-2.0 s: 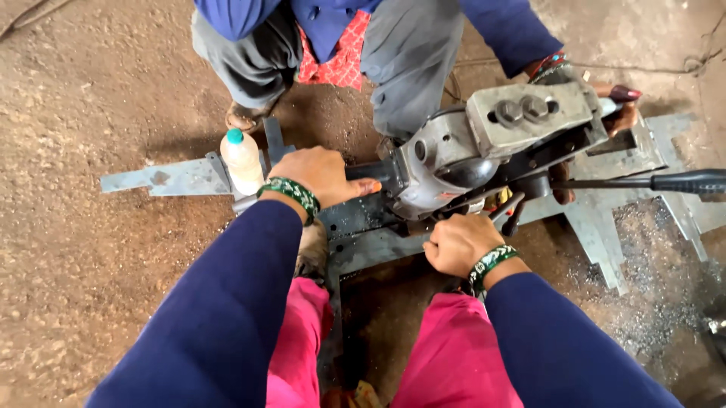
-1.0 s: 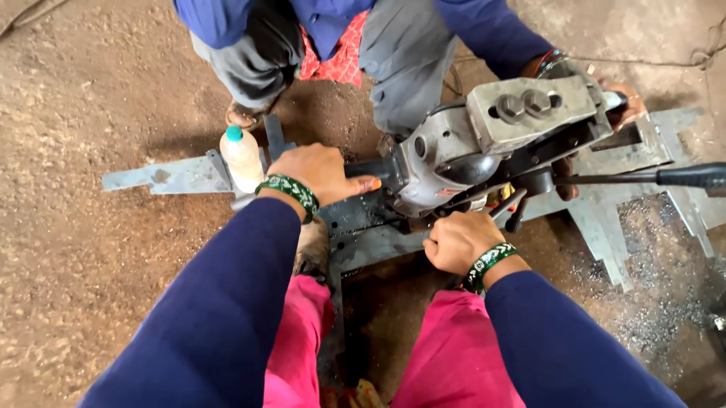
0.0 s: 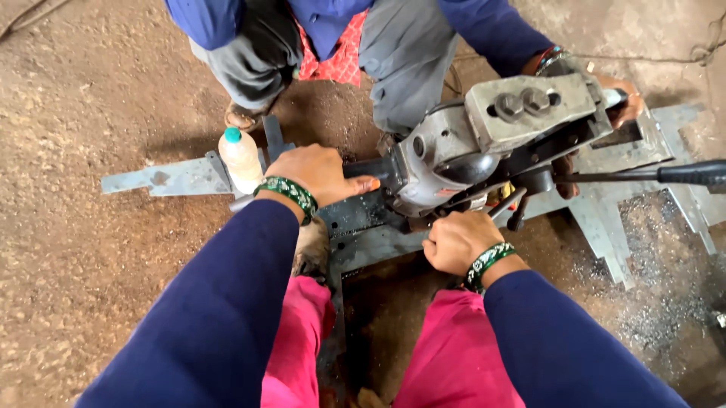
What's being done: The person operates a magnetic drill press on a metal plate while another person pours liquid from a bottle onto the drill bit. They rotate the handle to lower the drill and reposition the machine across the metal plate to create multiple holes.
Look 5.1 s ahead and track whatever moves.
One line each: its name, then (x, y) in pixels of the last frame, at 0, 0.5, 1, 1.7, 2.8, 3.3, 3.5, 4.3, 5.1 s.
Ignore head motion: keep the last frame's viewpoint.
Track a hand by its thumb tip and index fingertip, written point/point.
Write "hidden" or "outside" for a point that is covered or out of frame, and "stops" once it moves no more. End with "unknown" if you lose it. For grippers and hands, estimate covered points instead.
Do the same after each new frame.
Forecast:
left hand: (378, 186)/(327, 180) (378, 187)/(326, 180) (378, 186)/(326, 180) (373, 201)/(330, 180) stops

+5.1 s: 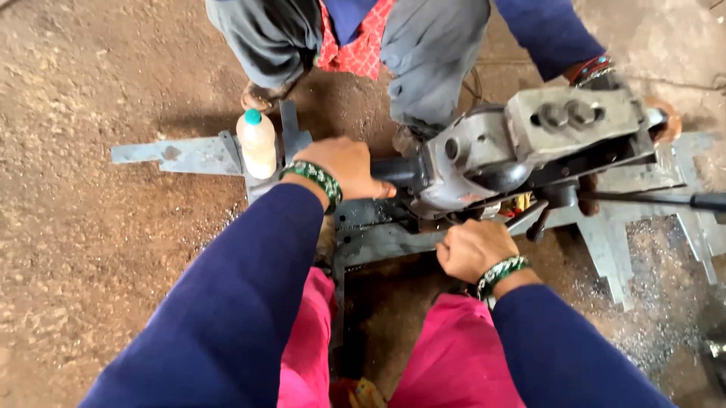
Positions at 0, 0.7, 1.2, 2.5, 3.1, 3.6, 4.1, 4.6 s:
left hand: (391, 196)/(354, 169) (390, 193)/(354, 169) (390, 194)/(355, 168) (390, 193)/(354, 170) (388, 194)/(369, 165) (390, 193)/(371, 156) stops

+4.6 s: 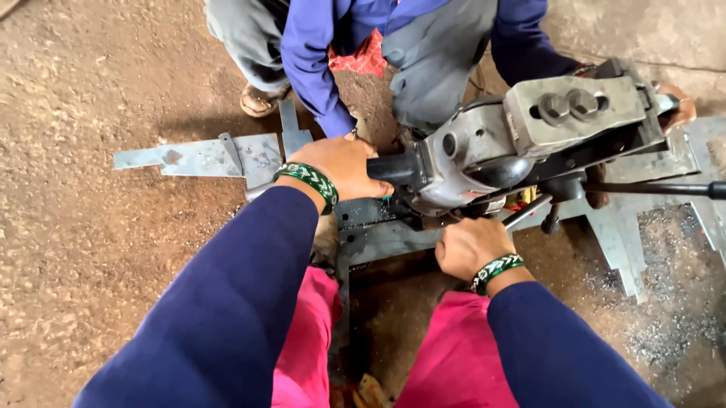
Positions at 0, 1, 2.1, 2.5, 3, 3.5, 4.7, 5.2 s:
left hand: (388, 191)/(369, 156) (388, 191)/(358, 160) (389, 193)/(351, 169) (390, 193)/(351, 170) (389, 194)/(352, 171) (389, 195)/(350, 171) (392, 196)/(352, 174) (390, 198)/(352, 177)
right hand: (441, 240)/(459, 249) (439, 241)/(456, 248) (441, 244)/(456, 249) (442, 245)/(455, 249) (441, 243)/(454, 249) (443, 246)/(453, 251) (445, 245)/(446, 248) (444, 244)/(445, 246)

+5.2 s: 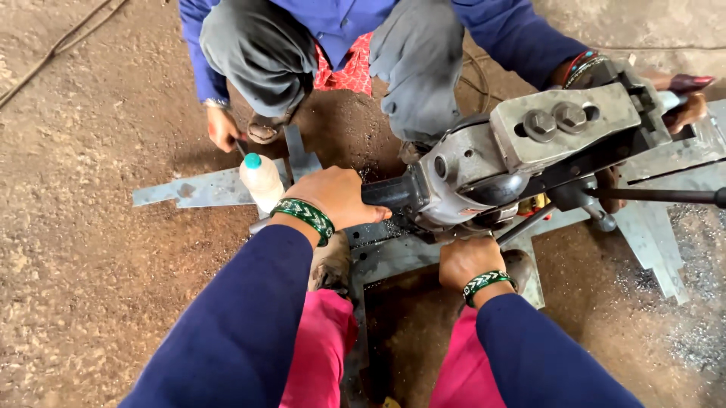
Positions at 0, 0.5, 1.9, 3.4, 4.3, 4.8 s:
magnetic drill press: (520, 165) (519, 181) (495, 184) (517, 182) (507, 187) (491, 168)
left hand: (387, 218)/(350, 200) (387, 221)/(344, 203) (372, 210)/(332, 176) (390, 222)/(343, 202) (385, 228)/(336, 209) (369, 198)/(328, 174)
right hand: (451, 256)/(453, 258) (475, 265)/(480, 265) outside/(711, 191) outside/(713, 184) outside/(711, 187) outside/(711, 196)

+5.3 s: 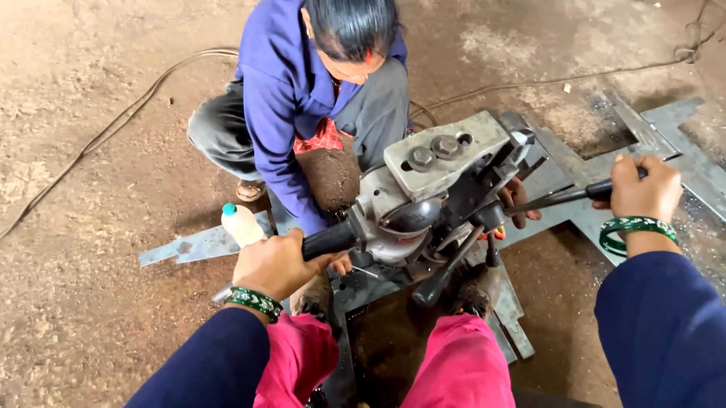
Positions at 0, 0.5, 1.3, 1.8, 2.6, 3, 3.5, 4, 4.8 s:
left hand: (331, 256)/(294, 249) (335, 253)/(298, 247) (344, 256)/(305, 252) (345, 256)/(309, 251) stops
right hand: (622, 154)/(616, 173) (603, 145)/(611, 159) (609, 140)/(613, 159) (596, 145)/(600, 162) (538, 175)/(556, 191) (541, 175)/(557, 190) (540, 175)/(554, 192) (508, 195)/(524, 210) (517, 187)/(530, 207)

